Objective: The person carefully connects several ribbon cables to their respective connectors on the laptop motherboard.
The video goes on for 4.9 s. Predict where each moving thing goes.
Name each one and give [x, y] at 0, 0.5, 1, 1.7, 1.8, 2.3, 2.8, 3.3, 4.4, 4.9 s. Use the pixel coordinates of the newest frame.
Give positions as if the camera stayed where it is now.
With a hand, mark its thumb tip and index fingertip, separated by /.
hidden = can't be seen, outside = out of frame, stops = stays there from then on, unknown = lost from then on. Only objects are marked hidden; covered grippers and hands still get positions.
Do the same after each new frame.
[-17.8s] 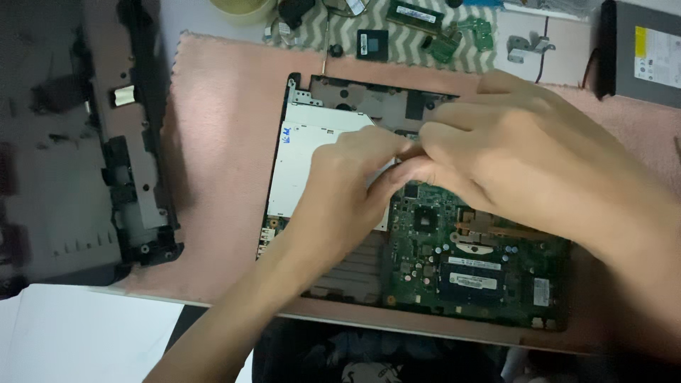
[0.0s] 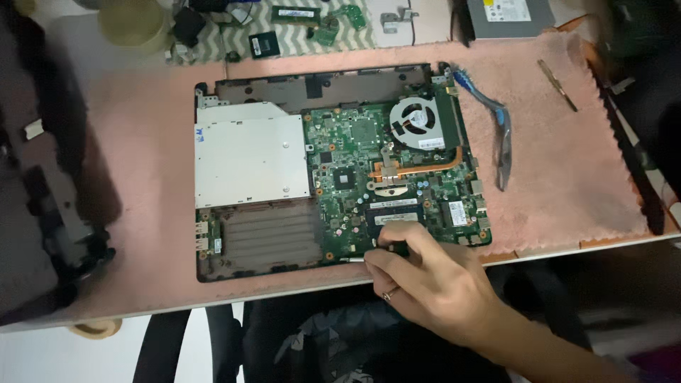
right hand: [387, 266]/[376, 271] [388, 280]/[372, 277] [386, 274]/[383, 275] [386, 267]/[374, 265] [383, 279]/[376, 268] [374, 280]/[370, 266] [365, 274]/[367, 262] [378, 260]/[372, 264] [370, 259]/[368, 259] [391, 274]/[386, 266]

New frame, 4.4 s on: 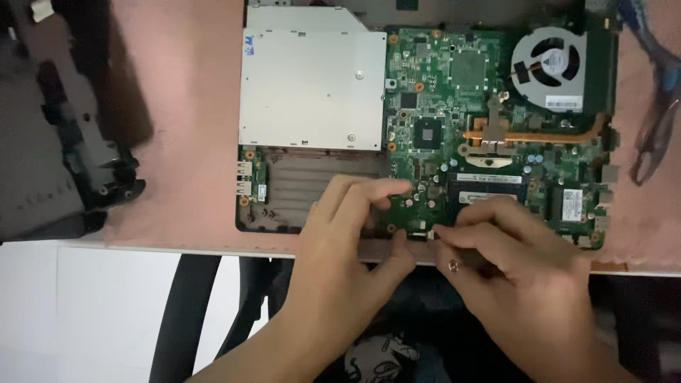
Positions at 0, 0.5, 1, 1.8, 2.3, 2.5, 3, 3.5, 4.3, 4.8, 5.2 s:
small white ribbon cable: [422, 235] [423, 239] [431, 241] [439, 241] [430, 238] [426, 237] [429, 240] [422, 234] stops
left hand: [400, 242]/[410, 192] [413, 246]/[416, 205] [423, 240]/[420, 191] [423, 239]/[418, 185] [428, 241]/[425, 183] [427, 252]/[422, 176] [411, 247]/[416, 214] [406, 246]/[412, 239] [408, 256]/[420, 241] [403, 252]/[418, 242] [402, 252]/[414, 239]
right hand: [444, 242]/[441, 242] [467, 265]/[462, 254] [446, 263]/[443, 225] [462, 239]/[468, 236] [468, 249]/[461, 237] [464, 243]/[460, 237] [450, 256]/[439, 236] [456, 241]/[438, 222] [446, 249]/[436, 228] [443, 240]/[435, 234] [439, 241]/[433, 228]

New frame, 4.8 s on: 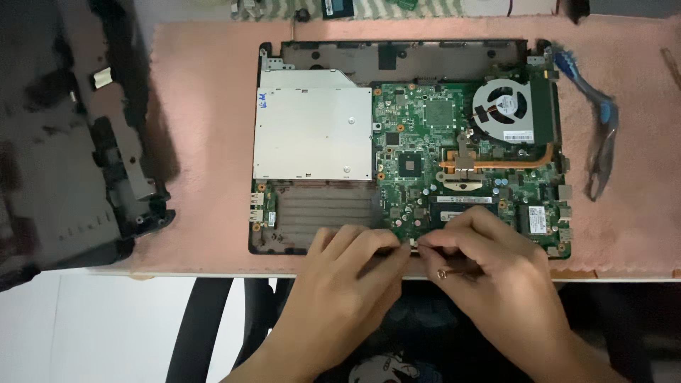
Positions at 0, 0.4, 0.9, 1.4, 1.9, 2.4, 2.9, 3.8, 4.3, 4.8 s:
right hand: [431, 255]/[423, 250] [427, 256]/[421, 245] [427, 253]/[421, 243] [429, 255]/[424, 245] [425, 252]/[421, 243] [440, 252]/[426, 244] [438, 274]/[418, 249] [420, 254]/[422, 247] [423, 252]/[421, 247] [425, 259]/[412, 239]

